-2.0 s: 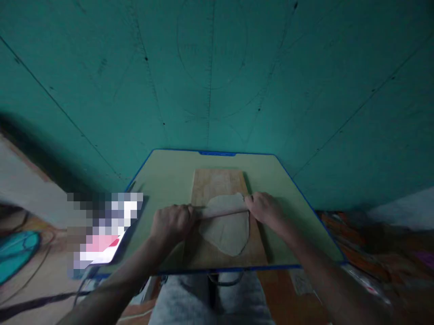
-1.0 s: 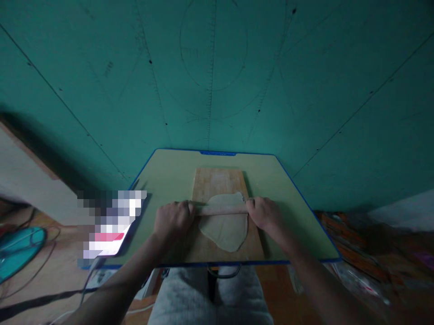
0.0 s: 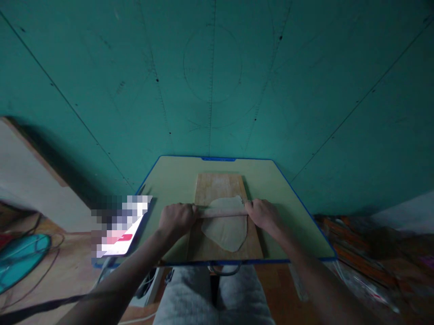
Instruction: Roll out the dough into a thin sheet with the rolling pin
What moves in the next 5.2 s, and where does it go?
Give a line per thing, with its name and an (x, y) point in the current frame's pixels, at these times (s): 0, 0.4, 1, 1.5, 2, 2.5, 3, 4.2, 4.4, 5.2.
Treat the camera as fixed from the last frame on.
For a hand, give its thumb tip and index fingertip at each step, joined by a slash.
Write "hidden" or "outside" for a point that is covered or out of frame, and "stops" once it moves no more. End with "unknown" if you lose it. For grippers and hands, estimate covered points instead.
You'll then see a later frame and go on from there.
wooden rolling pin: (221, 211) (224, 199) (231, 204) (236, 208) (223, 212) (223, 214) (224, 216) (222, 210) (224, 213) (223, 215)
left hand: (192, 210)/(189, 214) (190, 198)/(190, 197) (236, 238)/(240, 223) (195, 210)/(195, 201) (193, 208)/(189, 216) (193, 214)/(189, 217) (194, 215)/(187, 223) (194, 212)/(191, 215) (194, 214)/(190, 217) (195, 216)/(189, 219)
right hand: (248, 202)/(250, 210) (256, 189)/(254, 198) unknown

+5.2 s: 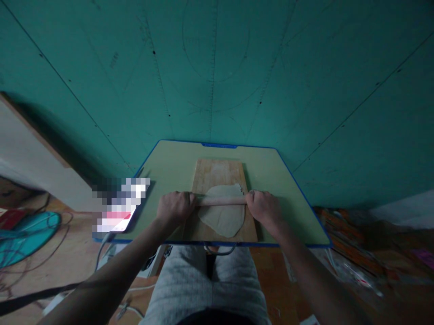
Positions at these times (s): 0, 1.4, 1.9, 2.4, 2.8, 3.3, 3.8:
wooden rolling pin: (221, 200) (220, 203) (220, 205) (221, 207) (221, 211) (221, 216) (221, 224)
left hand: (193, 200)/(187, 203) (190, 201)/(187, 206) (189, 202)/(186, 209) (189, 205)/(185, 210) (189, 209)/(185, 213) (187, 210)/(183, 219) (186, 218)/(181, 225)
right hand: (250, 193)/(251, 200) (250, 195)/(251, 202) (250, 199)/(252, 204) (251, 200)/(251, 208) (253, 204)/(253, 212) (254, 208)/(253, 216) (255, 217)/(254, 226)

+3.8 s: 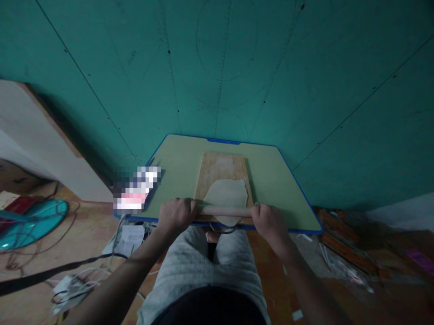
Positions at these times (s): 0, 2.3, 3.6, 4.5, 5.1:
wooden rolling pin: (224, 211) (267, 182) (225, 183) (225, 187) (225, 190)
flat sheet of dough: (226, 200) (226, 190) (225, 196) stops
left hand: (193, 203)/(188, 211) (225, 200)/(227, 193) (203, 173)/(197, 182) (199, 182)/(195, 187) (197, 184)/(193, 190)
right hand: (255, 205)/(255, 214) (289, 204)/(284, 202) (250, 179)/(254, 186) (250, 183)/(252, 191) (250, 186)/(252, 194)

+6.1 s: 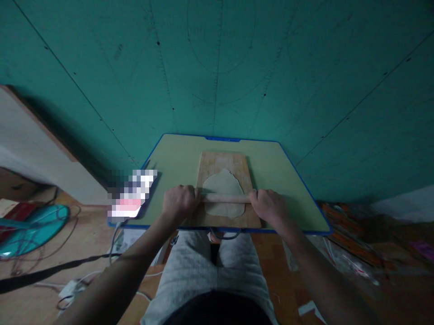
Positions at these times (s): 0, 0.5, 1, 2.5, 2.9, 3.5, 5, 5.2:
wooden rolling pin: (225, 198) (225, 205) (224, 210) (230, 190) (229, 194) (229, 207) (197, 183) (211, 195)
left hand: (195, 193)/(191, 198) (194, 202)/(190, 206) (192, 208)/(190, 211) (201, 185)/(199, 187) (198, 191)/(196, 193) (195, 203)/(194, 205) (164, 204)/(167, 203) (171, 193)/(168, 209)
right hand: (253, 193)/(256, 200) (255, 202)/(255, 206) (256, 207)/(256, 211) (258, 189)/(260, 193) (259, 193)/(261, 197) (261, 205)/(260, 208) (223, 214)/(218, 197) (222, 209)/(221, 196)

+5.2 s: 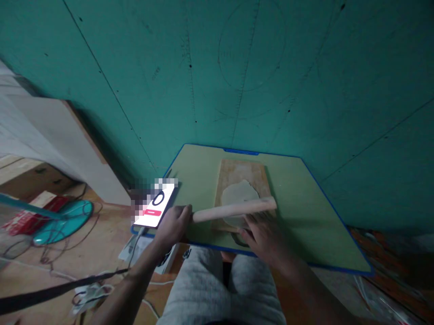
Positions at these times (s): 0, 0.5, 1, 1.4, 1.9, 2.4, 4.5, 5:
wooden rolling pin: (229, 210) (226, 194) (207, 188) (215, 189) (211, 194) (206, 194) (304, 187) (304, 187)
flat sheet of dough: (239, 201) (241, 208) (243, 211) (247, 217) (245, 210) stops
left hand: (190, 205)/(186, 222) (194, 197)/(193, 214) (185, 206)/(184, 211) (191, 203)/(192, 199) (161, 192)/(156, 190) (147, 197)/(148, 193) unknown
right hand: (240, 227)/(238, 212) (243, 238)/(241, 215) (236, 191)/(235, 185) (235, 185)/(241, 191) (232, 188)/(220, 181) (231, 185)/(218, 181) (292, 204)/(292, 198) (292, 204)/(292, 198)

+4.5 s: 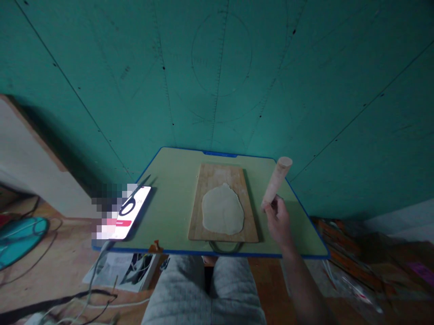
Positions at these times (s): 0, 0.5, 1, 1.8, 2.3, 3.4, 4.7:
wooden rolling pin: (275, 185) (275, 185) (227, 198) (218, 197) (217, 188) (218, 194) (218, 188)
right hand: (266, 202)/(266, 196) (265, 202)/(266, 196) (247, 204)/(241, 195) (221, 200)/(223, 184) (220, 181)/(221, 171) (227, 191)/(227, 180) (228, 180)/(224, 173)

